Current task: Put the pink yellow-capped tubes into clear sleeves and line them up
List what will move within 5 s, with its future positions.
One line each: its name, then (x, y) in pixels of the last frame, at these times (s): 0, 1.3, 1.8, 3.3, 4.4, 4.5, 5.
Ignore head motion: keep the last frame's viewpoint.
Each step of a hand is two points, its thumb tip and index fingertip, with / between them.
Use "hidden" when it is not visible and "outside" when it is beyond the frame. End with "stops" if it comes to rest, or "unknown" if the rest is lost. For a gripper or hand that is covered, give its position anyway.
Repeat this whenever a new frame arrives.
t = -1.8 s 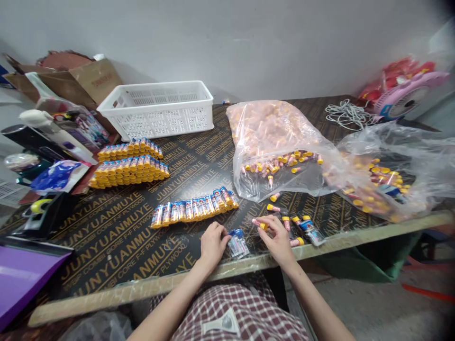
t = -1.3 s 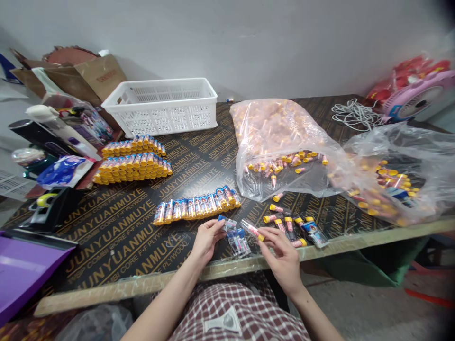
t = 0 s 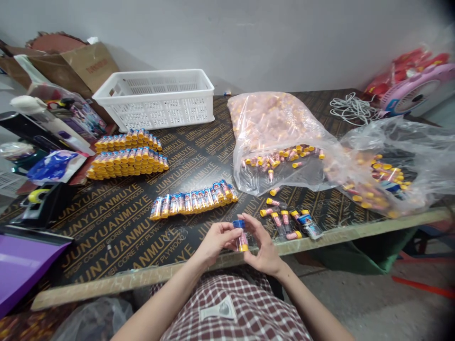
pink tube with yellow cap: (242, 241) (210, 190) hidden hidden hidden hidden hidden
clear sleeve with blue top: (240, 234) (209, 188) hidden hidden hidden hidden hidden
pink tube with yellow cap: (268, 211) hidden (265, 213) (235, 228) (242, 240) (241, 239) (227, 224)
clear sleeve with blue top: hidden (233, 235) (233, 235) (226, 219) (239, 234) (239, 233) (225, 217)
left hand: (244, 230)/(241, 236) (216, 188)/(209, 181) (229, 230)/(227, 230) (219, 210)/(223, 214) (243, 231)/(242, 235) (242, 230)/(242, 235) (228, 213)/(225, 215)
right hand: (247, 249)/(244, 216) (251, 229)/(256, 205) (262, 214)/(258, 209) (246, 239)/(239, 228) (246, 251)/(244, 215) (246, 250)/(244, 214) (241, 240)/(249, 205)

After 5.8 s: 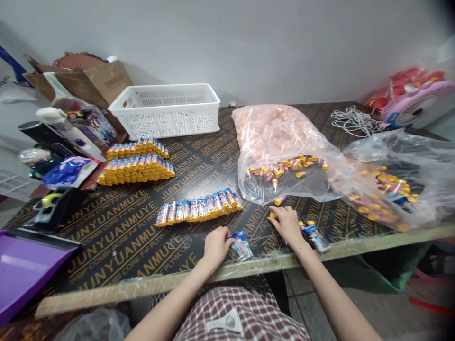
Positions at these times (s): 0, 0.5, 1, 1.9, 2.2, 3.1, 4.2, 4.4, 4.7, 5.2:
pink tube with yellow cap: (274, 216) (258, 220) (253, 234) (241, 243) (247, 250) (248, 250) hidden hidden hidden hidden
clear sleeve with blue top: (240, 245) (238, 241) (228, 225) (235, 233) (244, 242) (245, 243) hidden hidden hidden hidden
pink tube with yellow cap: (279, 201) (279, 201) (279, 201) (279, 201) (279, 201) (279, 201) (276, 204) (266, 211) (258, 227) (258, 228)
left hand: (235, 239)/(231, 240) (233, 234)/(229, 235) (222, 218)/(221, 224) (243, 239)/(241, 233) (247, 240)/(250, 248) (250, 242)/(251, 243) (237, 244)/(232, 241) (234, 239)/(230, 234) (233, 238)/(232, 240) (234, 234)/(230, 234)
right hand: (268, 215)/(268, 208) (266, 227)/(263, 221) (262, 245)/(260, 234) (251, 250)/(248, 226) (253, 259)/(246, 224) (251, 261)/(250, 224) (272, 207)/(271, 198) (270, 219)/(261, 206) (260, 231)/(255, 224) (263, 237)/(261, 227)

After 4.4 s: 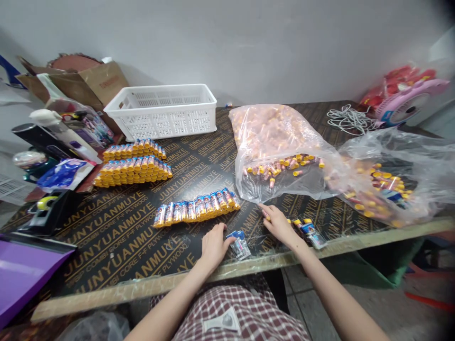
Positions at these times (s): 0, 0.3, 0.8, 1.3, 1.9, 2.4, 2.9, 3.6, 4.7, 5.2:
pink tube with yellow cap: (264, 210) (255, 226) (255, 227) (251, 231) (240, 238) (243, 251) (244, 250) (192, 204) hidden hidden
clear sleeve with blue top: (237, 244) (237, 244) (236, 238) (227, 225) (233, 230) (241, 245) (242, 243) (191, 201) hidden hidden
pink tube with yellow cap: (280, 229) (280, 229) (280, 229) (280, 229) (280, 229) (280, 229) (280, 229) (280, 229) (249, 230) (254, 222)
clear sleeve with blue top: hidden hidden hidden hidden hidden hidden hidden (237, 244) (237, 245) (230, 228)
left hand: (232, 238)/(228, 233) (231, 237)/(230, 240) (232, 234)/(228, 233) (221, 219)/(221, 225) (232, 225)/(231, 223) (245, 242)/(245, 242) (244, 242)/(244, 243) (198, 200)/(190, 196) (231, 240)/(230, 242) (230, 232)/(225, 225)
right hand: (267, 218)/(259, 205) (258, 230)/(253, 223) (261, 236)/(258, 226) (260, 244)/(258, 234) (250, 246)/(243, 233) (250, 261)/(241, 226) (251, 261)/(243, 226) (252, 244)/(258, 214) (244, 229)/(246, 231) (261, 231)/(261, 222)

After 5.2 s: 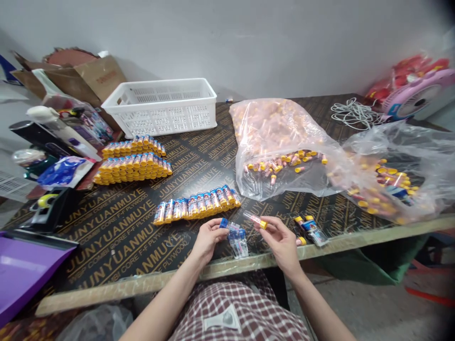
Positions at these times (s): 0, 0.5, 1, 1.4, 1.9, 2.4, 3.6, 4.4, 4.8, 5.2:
pink tube with yellow cap: (255, 220) (251, 233) (239, 239) (243, 248) (245, 248) (185, 203) hidden hidden hidden hidden
clear sleeve with blue top: (230, 225) (227, 224) (232, 230) (241, 242) (243, 242) (182, 199) hidden hidden hidden hidden
pink tube with yellow cap: (289, 225) (289, 225) (289, 225) (289, 225) (289, 225) (289, 225) (267, 221) (244, 234) (239, 239) (244, 251)
clear sleeve with blue top: hidden hidden hidden hidden hidden (235, 243) (236, 238) (227, 225) (232, 229) (242, 244)
left hand: (230, 229)/(225, 222) (222, 217)/(222, 223) (233, 224)/(231, 221) (246, 240)/(245, 238) (247, 242)/(245, 239) (195, 200)/(184, 195) (231, 232)/(226, 234) (221, 217)/(220, 223) (234, 225)/(232, 222) (247, 244)/(248, 241)
right hand: (262, 229)/(261, 220) (259, 245)/(256, 233) (249, 248)/(242, 235) (249, 258)/(243, 223) (248, 259)/(245, 223) (259, 237)/(267, 209) (266, 222)/(265, 216) (255, 248)/(249, 237) (251, 247)/(244, 233) (251, 261)/(243, 225)

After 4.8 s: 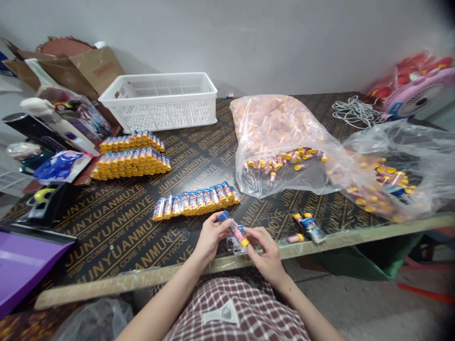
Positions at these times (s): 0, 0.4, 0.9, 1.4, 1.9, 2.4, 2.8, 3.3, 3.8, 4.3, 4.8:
pink tube with yellow cap: (239, 235) (243, 247) (243, 247) (239, 243) (173, 201) hidden hidden hidden hidden hidden hidden
clear sleeve with blue top: (232, 225) (241, 240) (241, 241) (236, 236) (172, 198) hidden hidden hidden hidden hidden hidden
pink tube with yellow cap: (299, 220) (299, 220) (299, 220) (299, 220) (299, 220) (300, 222) (274, 223) (271, 221) (261, 218) (251, 227) (251, 226)
clear sleeve with blue top: hidden hidden hidden hidden (234, 238) (234, 238) (234, 238) (234, 238) (231, 227) (227, 218) (227, 220)
stack of blue printed sleeves: (313, 230) (313, 230) (313, 230) (313, 230) (313, 230) (313, 230) (291, 238) stops
left hand: (233, 221)/(231, 219) (246, 240)/(247, 238) (247, 241)/(247, 237) (241, 235)/(238, 236) (184, 196)/(173, 194) (232, 232)/(230, 229) (231, 234)/(226, 233) (228, 233)/(228, 236) (230, 226)/(223, 225) (226, 219)/(222, 215) (222, 215)/(221, 221)
right hand: (250, 243)/(243, 229) (249, 257)/(242, 221) (249, 257)/(244, 221) (244, 255)/(245, 217) (262, 229)/(265, 207) (290, 217)/(297, 211) (267, 226)/(271, 223) (267, 211)/(264, 209) (265, 218)/(264, 212) (260, 237)/(258, 227) (260, 238)/(257, 228)

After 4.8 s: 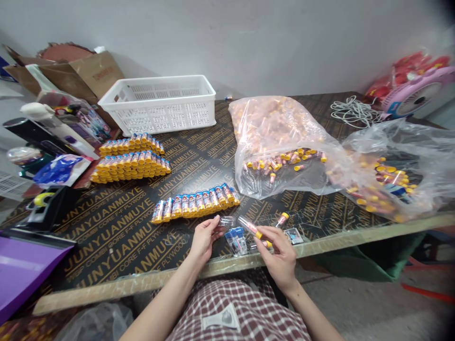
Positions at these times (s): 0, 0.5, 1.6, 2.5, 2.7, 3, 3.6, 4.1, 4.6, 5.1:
pink tube with yellow cap: (250, 228) (236, 232) (243, 249) (175, 206) (162, 206) hidden hidden hidden hidden hidden
clear sleeve with blue top: (227, 222) (225, 223) (241, 242) (176, 202) (162, 203) hidden hidden hidden hidden hidden
pink tube with yellow cap: (282, 220) (282, 220) (282, 220) (282, 220) (275, 215) (265, 209) (261, 223) (253, 222) (243, 229) (238, 238)
clear sleeve with blue top: hidden hidden hidden (234, 241) (234, 241) (234, 241) (234, 241) (224, 222) (224, 223) (231, 227)
left hand: (221, 217)/(221, 223) (225, 218)/(226, 217) (247, 243)/(247, 239) (185, 203)/(177, 204) (174, 199)/(164, 199) (198, 206)/(192, 210) (229, 236)/(230, 238) (225, 224)/(218, 220) (218, 216)/(218, 222) (233, 226)/(232, 222)
right hand: (259, 239)/(257, 230) (249, 246)/(241, 235) (249, 260)/(245, 223) (276, 211)/(285, 202) unknown

